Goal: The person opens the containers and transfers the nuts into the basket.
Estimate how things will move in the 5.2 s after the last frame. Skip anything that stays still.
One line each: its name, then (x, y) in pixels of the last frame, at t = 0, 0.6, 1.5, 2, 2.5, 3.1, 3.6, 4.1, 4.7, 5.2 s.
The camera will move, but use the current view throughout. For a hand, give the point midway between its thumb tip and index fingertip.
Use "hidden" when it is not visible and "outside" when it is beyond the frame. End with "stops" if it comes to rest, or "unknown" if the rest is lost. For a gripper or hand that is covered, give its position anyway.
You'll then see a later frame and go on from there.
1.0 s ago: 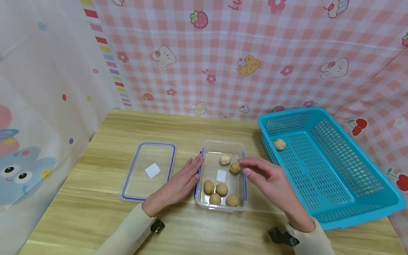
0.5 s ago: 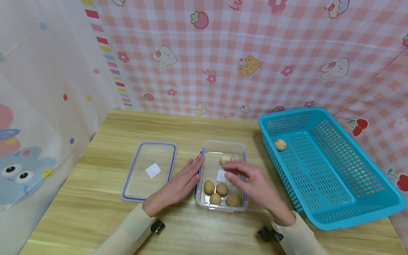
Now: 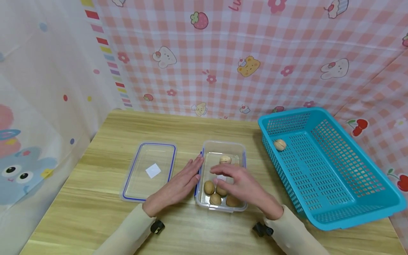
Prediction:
brown walnut: (209, 188) (209, 188) (209, 188) (209, 188) (214, 186) (223, 182) (235, 178) (250, 173) (279, 162) (299, 150)
right hand: (211, 174) (205, 180) (204, 185) (205, 184) (209, 182) (220, 180) (232, 176) (246, 172) (274, 163) (293, 151)

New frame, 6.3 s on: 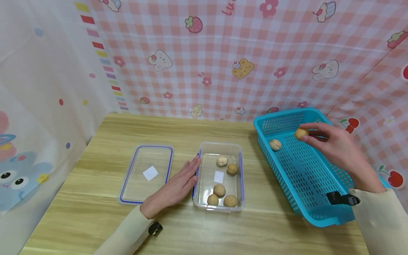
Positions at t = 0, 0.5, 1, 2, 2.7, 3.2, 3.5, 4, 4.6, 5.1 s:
brown walnut: (302, 135) (298, 134) (295, 133) (290, 140) (286, 146) stops
right hand: (296, 133) (292, 131) (288, 131) (283, 137) (278, 143) (281, 143) (285, 136) (293, 131) (292, 135) (278, 143)

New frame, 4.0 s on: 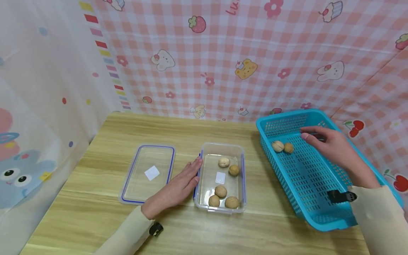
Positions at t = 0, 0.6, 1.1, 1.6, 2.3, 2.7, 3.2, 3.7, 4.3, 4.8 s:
right hand: (296, 132) (295, 137) (281, 145) (261, 151) (235, 157) (223, 156) (216, 155) (214, 156) (210, 159) (210, 161)

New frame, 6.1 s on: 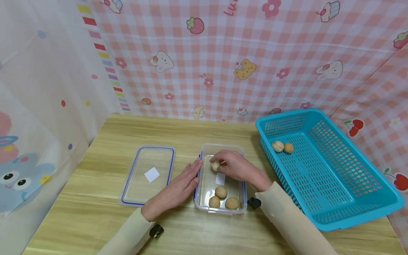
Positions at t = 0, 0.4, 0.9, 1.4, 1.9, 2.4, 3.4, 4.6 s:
pale walnut: (216, 166) (220, 164) (226, 163) (237, 161) (258, 156) (285, 143) (309, 132) (307, 137)
right hand: (213, 163) (217, 162) (223, 162) (234, 162) (254, 156) (281, 143) (303, 131) (301, 134)

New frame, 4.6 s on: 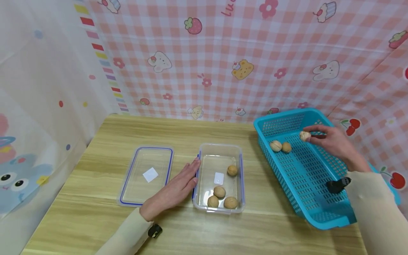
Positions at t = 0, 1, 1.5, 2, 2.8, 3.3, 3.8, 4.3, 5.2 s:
pale walnut: (305, 136) (298, 145) (296, 148) stops
right hand: (299, 134) (292, 142) (290, 144) (290, 144) (296, 134) (298, 130) (295, 136) (282, 145) (247, 163)

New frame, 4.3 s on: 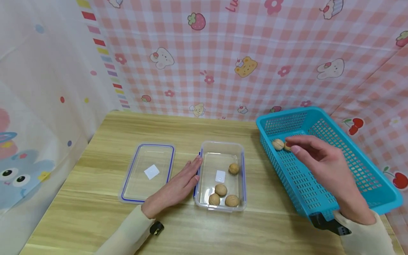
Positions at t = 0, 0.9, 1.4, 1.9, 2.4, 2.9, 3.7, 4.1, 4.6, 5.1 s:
right hand: (285, 144) (250, 161) (231, 170) (220, 174) (214, 180) (210, 183) (213, 186) (215, 188) (214, 183) (217, 180)

